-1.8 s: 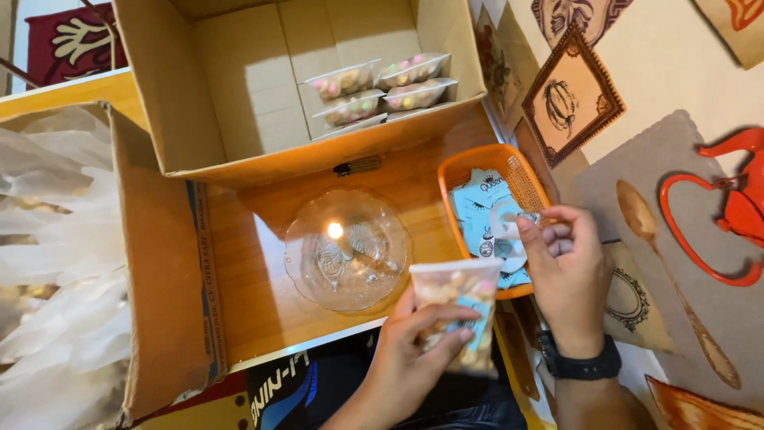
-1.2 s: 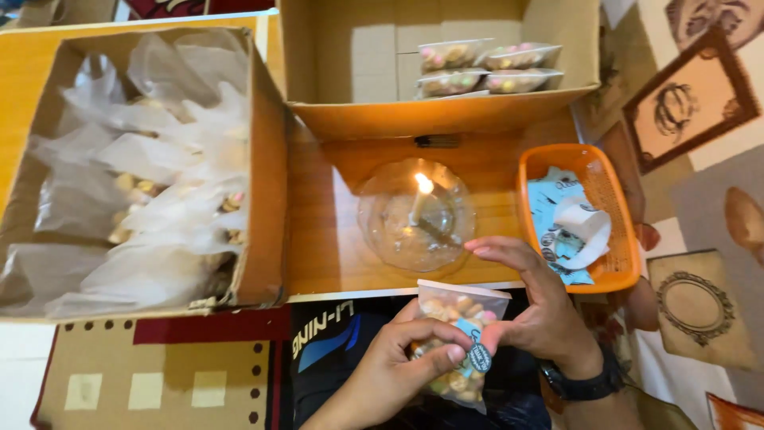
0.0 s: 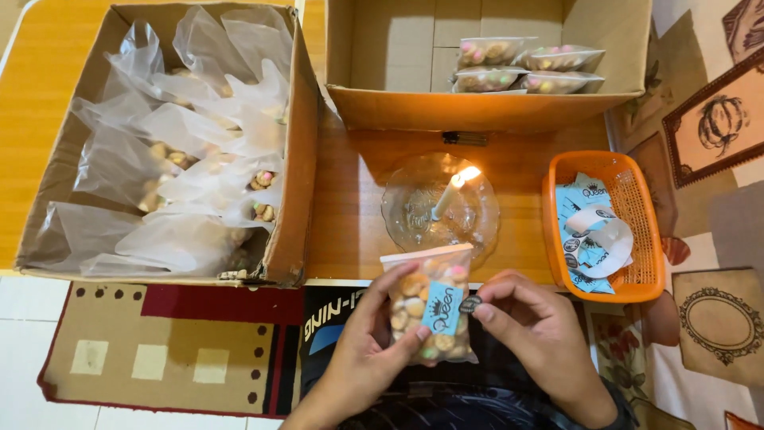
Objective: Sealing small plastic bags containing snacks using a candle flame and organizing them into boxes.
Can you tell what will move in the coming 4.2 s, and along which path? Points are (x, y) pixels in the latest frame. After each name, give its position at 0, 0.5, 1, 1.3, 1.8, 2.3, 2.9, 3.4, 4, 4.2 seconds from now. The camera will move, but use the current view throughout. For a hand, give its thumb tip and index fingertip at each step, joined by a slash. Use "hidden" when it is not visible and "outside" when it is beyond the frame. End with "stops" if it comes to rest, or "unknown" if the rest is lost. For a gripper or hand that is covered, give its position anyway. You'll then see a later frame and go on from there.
clear snack bag with blue label: (430, 305) (418, 290) (413, 285) (412, 283) (411, 280) (411, 280) (415, 283) (433, 286) (439, 282) (439, 282)
left hand: (429, 333)/(417, 267) (414, 317)/(389, 248) (412, 321)/(380, 245) (411, 323)/(380, 245) (415, 323)/(380, 247) (415, 322)/(379, 248) (413, 322)/(376, 245) (422, 328)/(390, 250) (422, 321)/(414, 272) (433, 331)/(405, 260)
right hand: (479, 310)/(479, 307) (438, 335)/(438, 341) (438, 330)/(438, 334) (437, 326)/(439, 333) (437, 324)/(437, 330) (428, 328)/(440, 330) (439, 320)/(463, 246) (425, 332)/(432, 272) (434, 326)/(441, 264) (438, 328)/(441, 269)

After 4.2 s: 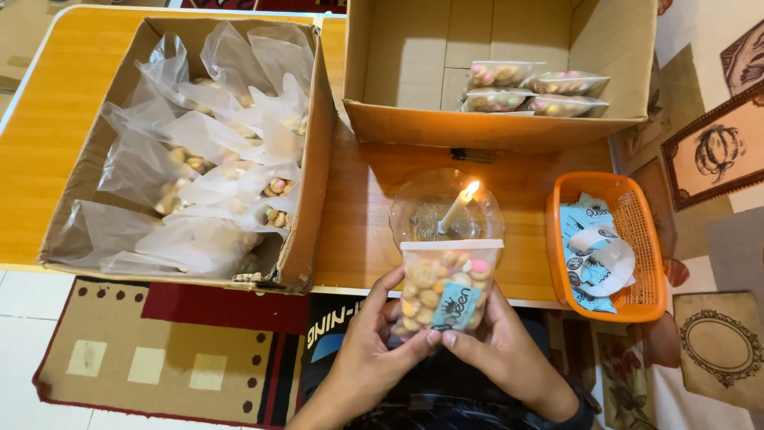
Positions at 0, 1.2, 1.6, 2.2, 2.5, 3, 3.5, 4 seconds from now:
clear snack bag with blue label: (445, 290) (441, 313) (451, 318) (475, 282) (475, 258) (481, 234) stops
left hand: (439, 337)/(412, 268) (415, 296)/(422, 275) (440, 310)/(446, 301) (444, 265)/(445, 273) (446, 237)/(446, 247) (444, 218)/(442, 233) (442, 227)/(436, 244) (443, 230)/(435, 245)
right hand: (443, 334)/(447, 278) (442, 331)/(438, 309) (468, 308)/(466, 305) (522, 241)/(495, 248) (509, 219)/(503, 228) (496, 186)/(491, 199) (487, 186)/(486, 199) (485, 188)/(482, 202)

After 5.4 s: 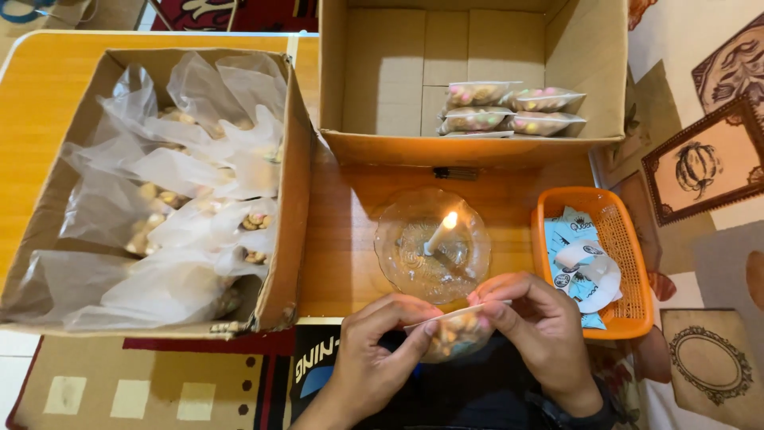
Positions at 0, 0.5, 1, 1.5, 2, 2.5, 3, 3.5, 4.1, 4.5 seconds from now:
clear snack bag with blue label: (457, 333) (444, 368) (429, 360) (441, 423) (459, 295) (443, 62) (410, 102) (402, 128) (407, 128) (400, 119)
left hand: (436, 323)/(440, 320) (423, 362)/(429, 357) (379, 325)/(392, 328) (450, 348)/(461, 341) (448, 355)/(452, 272) (389, 18)/(407, 37) (356, 72)/(370, 89) (357, 117)/(368, 119) (359, 113)/(374, 112) (356, 93)/(334, 107)
right hand: (486, 304)/(485, 310) (486, 362)/(468, 358) (552, 355)/(500, 365) (456, 408)/(438, 407) (488, 269)/(483, 251) (476, 24)/(484, 11) (432, 83)/(438, 78) (430, 122)/(426, 129) (437, 116)/(428, 126) (467, 90)/(456, 97)

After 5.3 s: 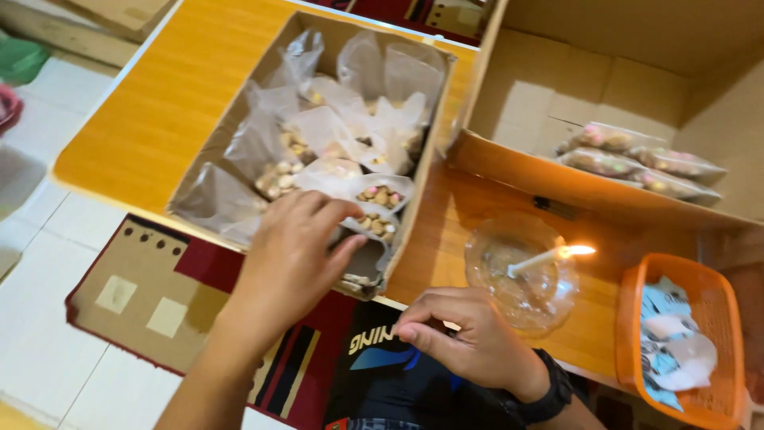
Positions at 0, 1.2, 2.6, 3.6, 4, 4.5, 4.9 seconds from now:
clear unlabeled snack bag: (328, 233) (382, 183) (583, 371) (529, 347) (539, 345) (538, 380) (527, 366)
left hand: (363, 242)/(358, 218) (360, 144)/(372, 143) outside/(552, 347) (560, 420)/(554, 372) (557, 415)/(539, 409) (526, 327)/(533, 304) (515, 305)/(514, 283)
right hand: (401, 329)/(400, 333) (446, 333)/(442, 345) (582, 426)/(533, 372) (533, 411)/(516, 359) (557, 404)/(520, 385) outside/(505, 374) outside/(518, 382)

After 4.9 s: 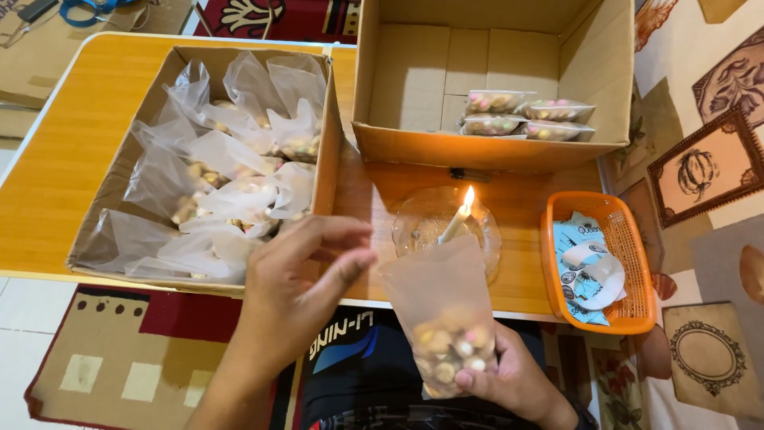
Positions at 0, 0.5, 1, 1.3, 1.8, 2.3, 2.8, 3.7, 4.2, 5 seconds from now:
clear unlabeled snack bag: (444, 317) (449, 322) (442, 330) (446, 333) (449, 328) (418, 334) (460, 295) (454, 263) (458, 263) (422, 259)
left hand: (371, 256)/(370, 238) (409, 322)/(417, 302) (383, 324)/(372, 314) (387, 308)/(376, 306) (394, 325)/(386, 315) (445, 258)/(405, 262) (330, 226)/(331, 236) (434, 330)/(434, 315) (429, 327)/(438, 302) (446, 330)/(435, 303)
right hand: (456, 375)/(445, 334) (460, 379)/(442, 329) (460, 389)/(440, 345) (468, 387)/(451, 351) (466, 382)/(444, 345) (432, 379)/(423, 345) (454, 347)/(449, 320) (453, 336)/(447, 313) (452, 330)/(452, 310) (468, 331)/(443, 268)

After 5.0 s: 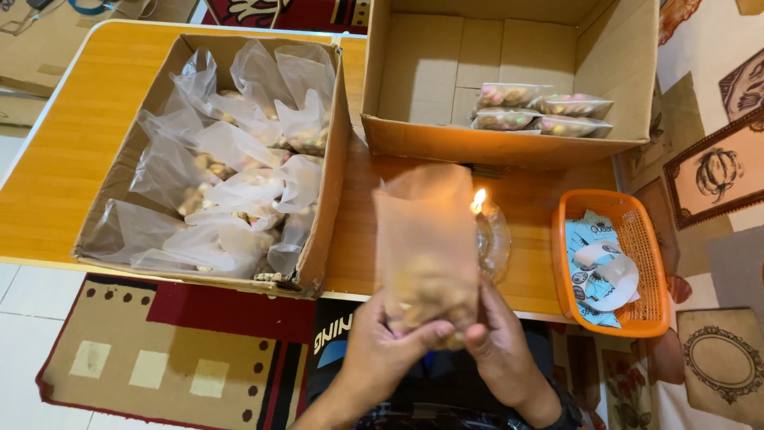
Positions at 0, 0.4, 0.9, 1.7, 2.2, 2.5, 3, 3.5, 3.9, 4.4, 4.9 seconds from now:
clear unlabeled snack bag: (427, 257) (404, 250) (410, 246) (421, 257) (416, 247) (409, 242) (407, 247) (405, 251) (439, 255) (451, 270) (444, 273)
left hand: (451, 330)/(440, 301) (443, 332)/(425, 279) (451, 328)/(451, 284) (453, 310)/(442, 281) (442, 296)/(423, 267) (439, 288)/(424, 255) (435, 286)/(425, 257) (434, 294)/(423, 277) (453, 325)/(442, 288) (447, 318)/(454, 315) (452, 316)/(445, 287)
right hand: (474, 332)/(449, 265) (450, 331)/(447, 349) (444, 334)/(439, 346) (434, 351)/(428, 359) (413, 337)/(412, 350) (403, 337)/(405, 350) (394, 343)/(397, 353) (443, 372)/(402, 334) (462, 331)/(448, 340) (466, 317)/(448, 299) (460, 307)/(460, 322)

